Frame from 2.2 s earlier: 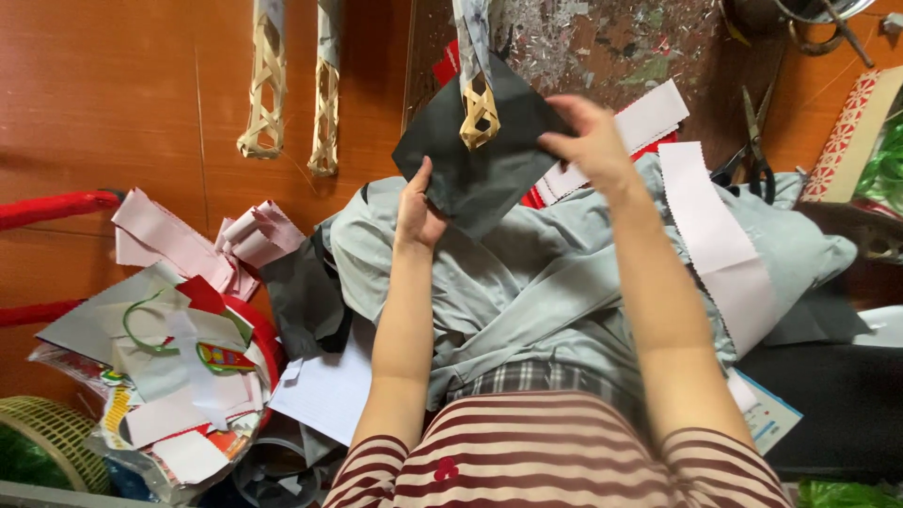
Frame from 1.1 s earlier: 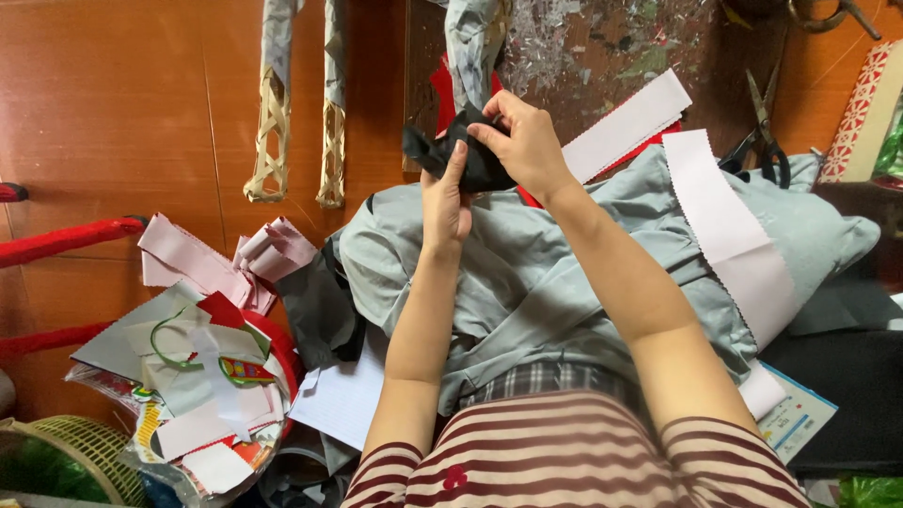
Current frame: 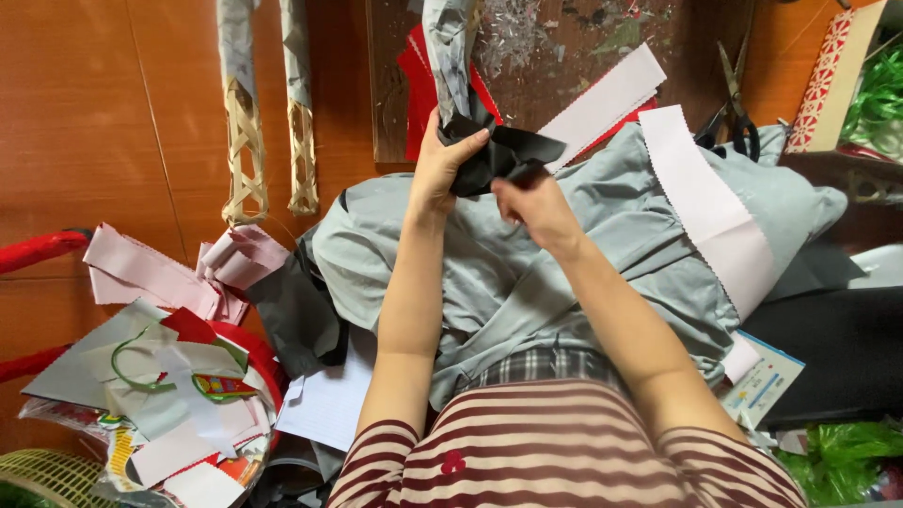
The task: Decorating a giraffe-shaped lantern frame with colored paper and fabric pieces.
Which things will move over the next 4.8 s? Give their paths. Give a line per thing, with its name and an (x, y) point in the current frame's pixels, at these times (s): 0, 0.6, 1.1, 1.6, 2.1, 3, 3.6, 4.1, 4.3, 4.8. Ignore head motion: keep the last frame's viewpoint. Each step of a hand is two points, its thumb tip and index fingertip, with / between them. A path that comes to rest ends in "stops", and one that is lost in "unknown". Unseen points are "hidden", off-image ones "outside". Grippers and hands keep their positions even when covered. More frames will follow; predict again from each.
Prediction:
bamboo giraffe lantern frame: (449, 49) (450, 55) (459, 50) outside outside outside outside outside outside (457, 12)
black paper square: (494, 155) (461, 162) (472, 162) (484, 154) (498, 141) (500, 120) (494, 131) (458, 168) (449, 155) (472, 145)
red strip with pale backing: (705, 212) (705, 212) (705, 212) (737, 208) (688, 185) (851, 86) (679, 19) (566, 115) (555, 103) (548, 104)
left hand: (486, 135)/(465, 100) (472, 127)/(465, 103) (474, 133)/(469, 104) (463, 112)/(473, 102) (467, 108)/(477, 100) (467, 108)/(481, 105) (483, 110)/(502, 107) (414, 103)/(450, 95) (374, 124)/(408, 132) (423, 131)/(429, 125)
right hand: (495, 189)/(499, 188) (481, 146)/(482, 135) (478, 138)/(481, 127) (631, 140)/(660, 103) (673, 152)/(689, 140) outside outside (464, 153)/(444, 123) (460, 147)/(439, 118) (493, 169)/(492, 182)

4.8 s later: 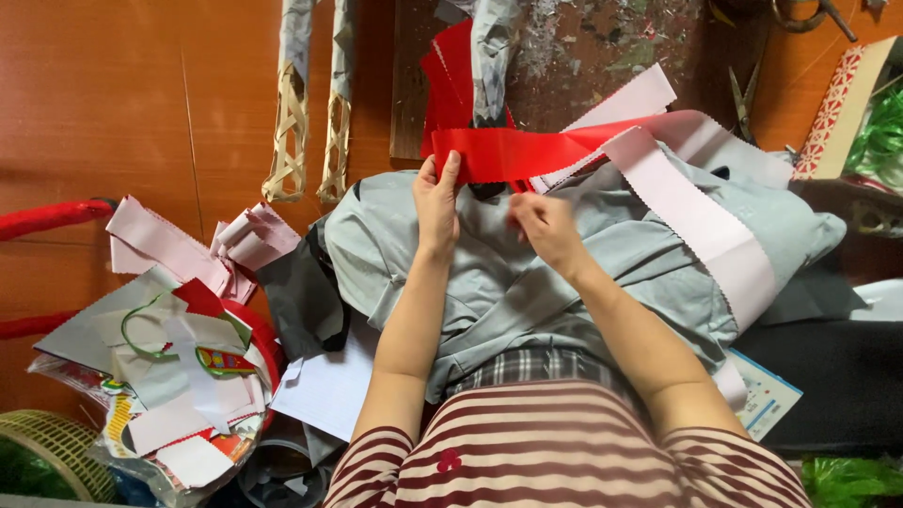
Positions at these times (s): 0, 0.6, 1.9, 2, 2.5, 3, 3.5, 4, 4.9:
bamboo giraffe lantern frame: (491, 42) (491, 42) (511, 42) (514, 40) (512, 24) outside (503, 11) (508, 10) (494, 12)
red strip with pale backing: (578, 144) (593, 137) (610, 126) (617, 122) (426, 21) (530, 97) (593, 111) (580, 90) (583, 66)
left hand: (452, 154)/(458, 148) (466, 161)/(464, 157) (490, 156)/(485, 131) (492, 157)/(476, 125) (455, 55)/(412, 18) (491, 143)/(465, 115) (499, 151)/(478, 127) (502, 150)/(471, 107) (551, 103)/(554, 43)
right hand: (517, 196)/(514, 208) (524, 168)/(528, 160) (495, 117)/(485, 139) (497, 120)/(487, 136) (485, 133)/(498, 98) (512, 131)/(509, 126) (662, 124)/(649, 152) (481, 88)/(461, 112) (546, 118)/(540, 96)

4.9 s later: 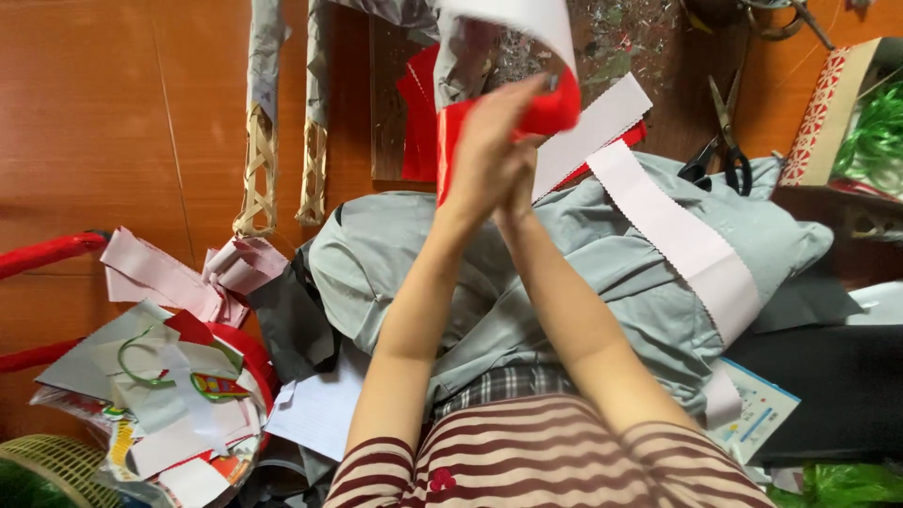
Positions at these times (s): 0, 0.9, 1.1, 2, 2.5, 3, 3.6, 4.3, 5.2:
bamboo giraffe lantern frame: (459, 42) (463, 29) (463, 20) outside outside outside outside outside outside
red strip with pale backing: (543, 99) (535, 113) (458, 133) (521, 102) (491, 104) (458, 117) (460, 121) (480, 52) (453, 94)
left hand: (521, 127)/(518, 71) (471, 145)/(449, 117) (474, 155)/(437, 107) (465, 111)/(425, 72) (472, 124)/(424, 72) (465, 128)/(417, 77) (477, 134)/(438, 65) (469, 136)/(489, 80) (471, 144)/(427, 99)
right hand: (522, 136)/(514, 116) (457, 113)/(456, 126) (449, 92)/(442, 114) (490, 110)/(482, 113) (580, 107)/(593, 105) (475, 89)/(476, 96) (481, 41)/(444, 48) (520, 41)/(513, 50) (498, 19)/outside

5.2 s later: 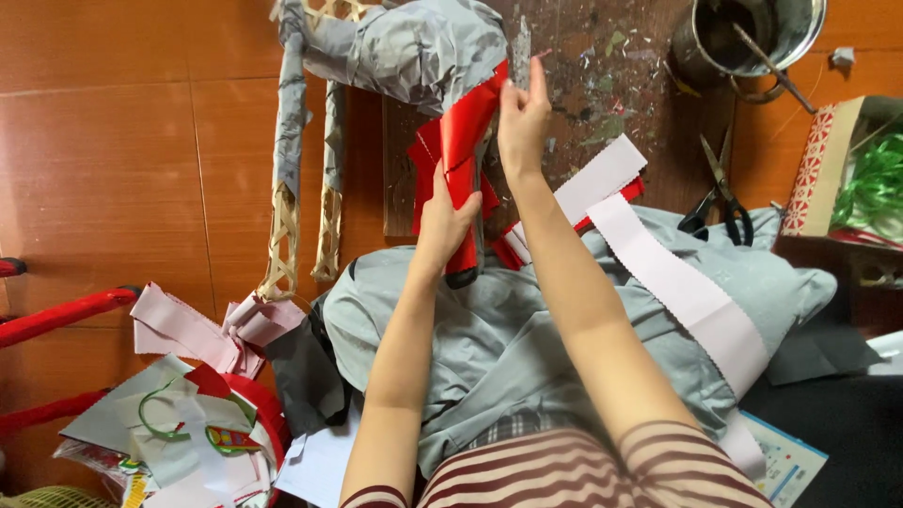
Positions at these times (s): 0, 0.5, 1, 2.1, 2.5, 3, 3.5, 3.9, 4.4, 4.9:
bamboo giraffe lantern frame: (402, 56) (400, 70) (376, 82) (427, 112) (426, 107) (434, 106) (488, 54) stops
black paper square: (461, 277) (461, 277) (461, 277) (626, 184) (627, 185) (633, 180) (615, 177) stops
red strip with pale backing: (463, 148) (462, 161) (444, 179) (610, 110) (613, 117) (621, 118) (589, 97) stops
black paper square: (818, 346) (818, 346) (818, 346) (818, 346) (818, 346) (818, 346) (818, 346) (827, 329) (767, 428) (607, 286)
left hand: (478, 193)/(439, 154) (469, 198)/(435, 165) (240, 284)/(221, 271) (440, 212)/(447, 197) (439, 209)/(448, 194) (431, 203)/(450, 190) (561, 380)/(565, 376) (579, 375)/(580, 380) (585, 357)/(590, 353) (554, 318)/(559, 302)
right hand: (502, 84)/(527, 57) (495, 84)/(498, 83) (474, 188)/(476, 169) (628, 179)/(631, 149) (626, 179)/(628, 151) (634, 177)/(636, 149) (709, 244)/(716, 250) (845, 328)/(886, 348) (866, 359)/(870, 356) (561, 317)/(565, 307)

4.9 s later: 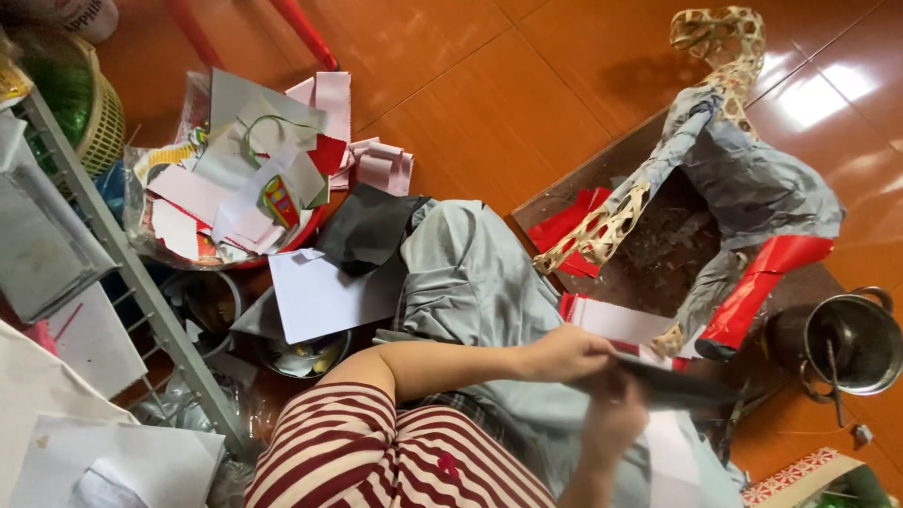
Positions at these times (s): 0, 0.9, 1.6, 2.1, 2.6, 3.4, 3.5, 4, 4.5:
black paper square: (670, 384) (625, 320) (587, 279) (514, 223) (551, 238) (547, 267) (555, 277) (570, 260) (685, 379)
left hand: (608, 364)/(619, 359) (597, 354)/(601, 343) (553, 325)/(558, 314) (476, 240)/(484, 241) (512, 280)/(519, 277) (346, 197)/(337, 187) (340, 215)/(325, 196) (515, 293)/(531, 260) (554, 281)/(565, 287)
right hand: (608, 369)/(615, 367) (599, 352)/(619, 345) (572, 323)/(580, 318) (532, 300)/(538, 289) (522, 282)/(537, 278) (590, 292)/(591, 298) (594, 293)/(594, 297) (543, 294)/(553, 294) outside

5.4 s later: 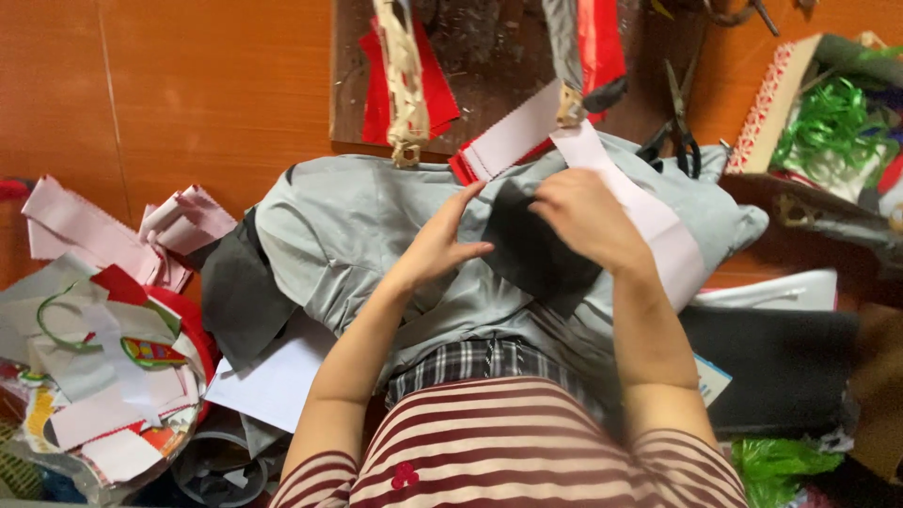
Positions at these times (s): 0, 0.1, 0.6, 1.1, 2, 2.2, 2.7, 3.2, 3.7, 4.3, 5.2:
bamboo giraffe lantern frame: (399, 56) (399, 56) (399, 56) (399, 56) (399, 56) (399, 56) (399, 56) outside outside (388, 8) (384, 3)
black paper square: (536, 247) (515, 247) (484, 166) (501, 183) (443, 171) (436, 168) (417, 154) (376, 131) (400, 136) (416, 148) (425, 141)
black paper square: hidden hidden (408, 209) (237, 269) (237, 294) stops
left hand: (490, 248)/(483, 184) (486, 239)/(484, 182) (367, 203)/(362, 196) (213, 300)/(191, 310) (413, 189)/(412, 169) (391, 175)/(397, 166) (378, 160)/(414, 149) (405, 155)/(384, 130) (400, 115)/(359, 98) (411, 95)/(369, 71) (419, 97)/(414, 82)
right hand: (534, 207)/(539, 199) (507, 206)/(510, 201) (528, 150)/(521, 142) (554, 155)/(545, 146) (473, 122)/(469, 115) (468, 115)/(465, 92) (475, 193)/(471, 146) (421, 116)/(426, 120) (415, 107)/(425, 111) (416, 110)/(424, 113) (460, 170)/(450, 162)

